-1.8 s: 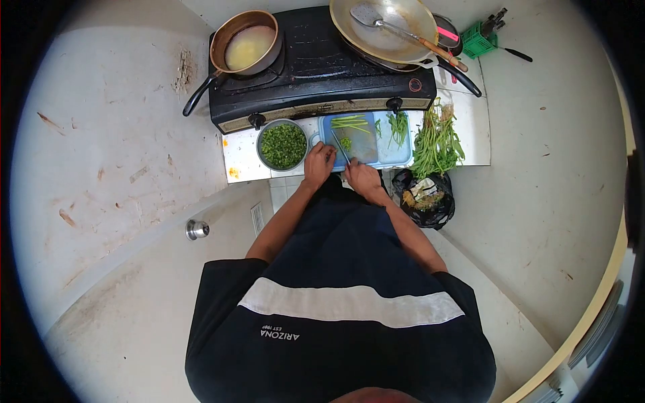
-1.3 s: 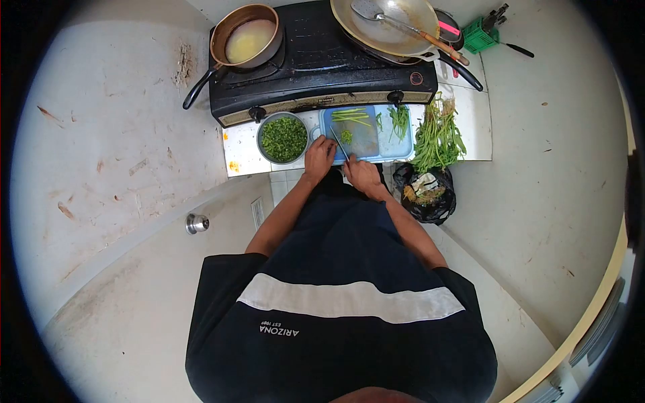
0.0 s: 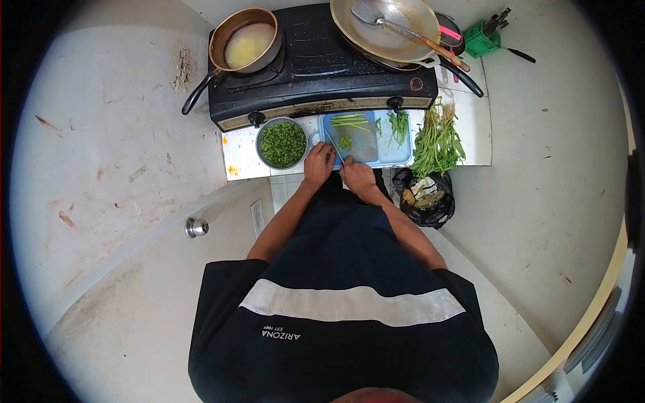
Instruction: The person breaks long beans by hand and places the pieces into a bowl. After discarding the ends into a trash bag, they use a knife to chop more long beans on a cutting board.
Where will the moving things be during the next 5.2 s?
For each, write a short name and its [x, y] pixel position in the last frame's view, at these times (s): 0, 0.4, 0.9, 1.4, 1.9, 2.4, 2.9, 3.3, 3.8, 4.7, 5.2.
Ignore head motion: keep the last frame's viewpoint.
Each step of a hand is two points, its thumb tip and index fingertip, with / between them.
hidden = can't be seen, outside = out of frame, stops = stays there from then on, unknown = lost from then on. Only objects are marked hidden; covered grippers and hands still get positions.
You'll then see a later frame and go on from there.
kitchen knife: [339, 153] [344, 157] [341, 156] [339, 153] [344, 154] [341, 161] [355, 152] [352, 156] [357, 144] [386, 146] [394, 149]
left hand: [333, 150]/[332, 148] [332, 150]/[332, 148] [332, 149]/[332, 147] [331, 149]/[333, 148] [331, 151]/[331, 149] [328, 153]/[328, 151] [327, 151]/[327, 148] [327, 135]/[326, 131] [332, 125]/[332, 122] [349, 127]/[351, 118] [350, 123]/[352, 116]
right hand: [340, 163]/[350, 163] [347, 167]/[356, 168] [344, 168]/[353, 166] [340, 162]/[350, 162] [347, 163]/[356, 162] [345, 173]/[354, 169] [359, 162]/[367, 156] [363, 165]/[368, 159] [367, 151]/[371, 147] [386, 155]/[392, 159] [392, 158]/[396, 165]

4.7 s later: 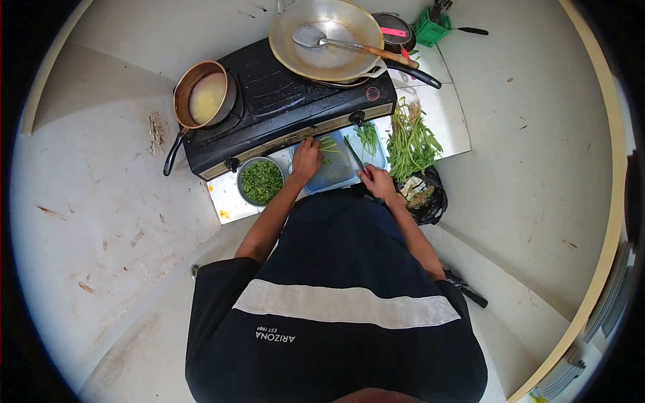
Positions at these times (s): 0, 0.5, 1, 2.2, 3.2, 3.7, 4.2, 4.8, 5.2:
kitchen knife: [358, 161] [366, 162] [356, 170] [336, 184] [333, 179] [329, 182] [331, 183] [328, 184] [320, 178]
bunch of long green stalks: [326, 147] [327, 143] [316, 175] stops
left hand: [319, 152]/[318, 143] [317, 149]/[318, 142] [312, 176]/[309, 173] [314, 178]/[313, 171] stops
right hand: [359, 170]/[367, 172] [366, 172]/[372, 176] [358, 179]/[365, 183] [343, 194]/[349, 191] [337, 188]/[343, 184] [334, 191]/[340, 186] [337, 191]/[344, 188] [333, 193]/[342, 188] [324, 185]/[333, 182]

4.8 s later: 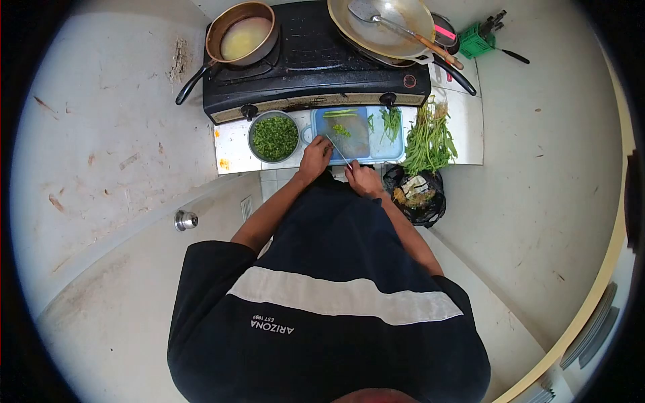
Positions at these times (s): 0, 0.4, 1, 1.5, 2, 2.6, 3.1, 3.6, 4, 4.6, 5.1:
right hand: [346, 166]/[355, 164] [338, 156]/[347, 157] [350, 172]/[359, 169] [347, 169]/[356, 168] [345, 168]/[354, 166] [344, 163]/[354, 161] [344, 164]/[353, 163] [338, 158]/[347, 158] [342, 162]/[351, 161] [343, 162]/[352, 160] [337, 158]/[346, 157]

